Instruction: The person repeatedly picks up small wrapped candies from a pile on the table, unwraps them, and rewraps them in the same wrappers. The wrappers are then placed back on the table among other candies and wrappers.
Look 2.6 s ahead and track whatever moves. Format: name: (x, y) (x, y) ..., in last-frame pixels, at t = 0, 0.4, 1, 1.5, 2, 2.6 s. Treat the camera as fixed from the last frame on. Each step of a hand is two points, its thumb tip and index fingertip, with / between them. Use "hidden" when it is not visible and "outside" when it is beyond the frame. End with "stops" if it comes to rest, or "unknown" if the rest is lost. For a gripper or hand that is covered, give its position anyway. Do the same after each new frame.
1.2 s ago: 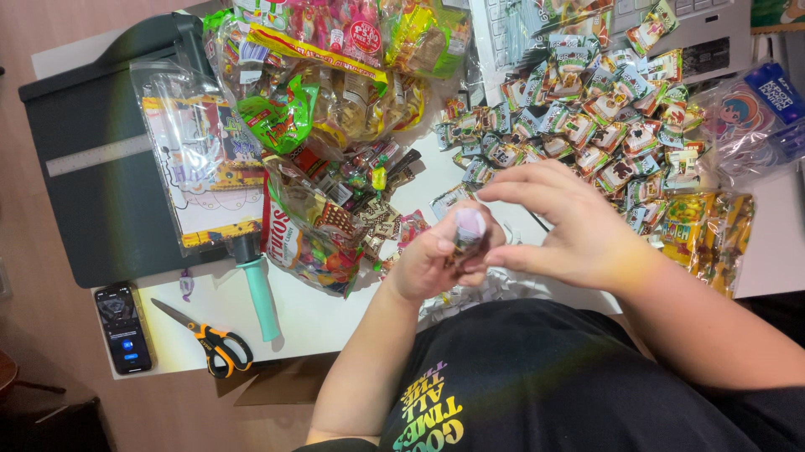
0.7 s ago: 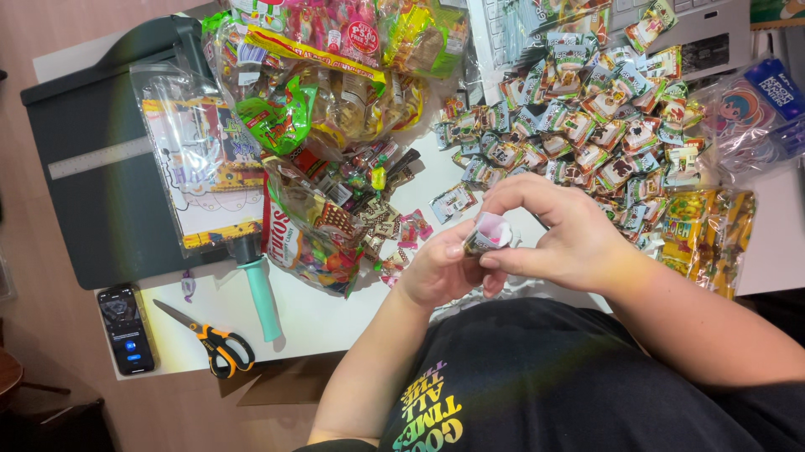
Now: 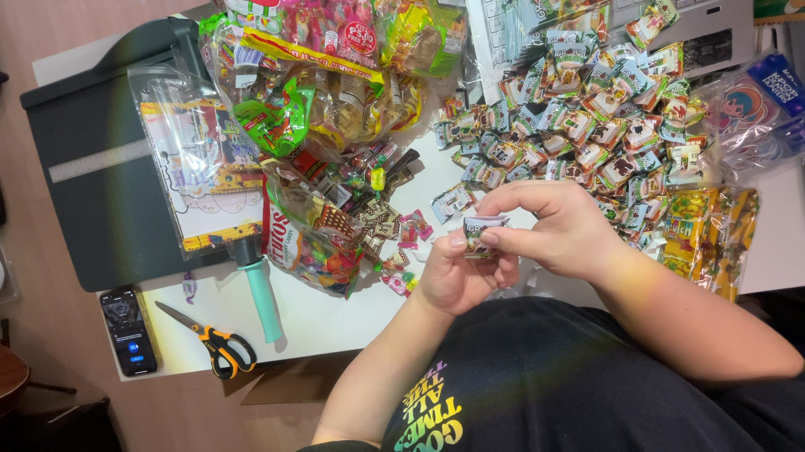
small printed candy packet: (482, 236) (482, 237) (483, 234) (471, 255) (481, 254) (480, 185)
left hand: (463, 240)/(501, 232) (463, 247)/(497, 214) (477, 219)/(472, 220) (464, 248)/(463, 248) (479, 235)/(474, 239) (462, 197)/(436, 180)
right hand: (486, 236)/(482, 219) (484, 236)/(480, 225) (492, 220)/(486, 219) (474, 247)/(469, 245) (477, 233)/(470, 243) (484, 161)/(482, 161)

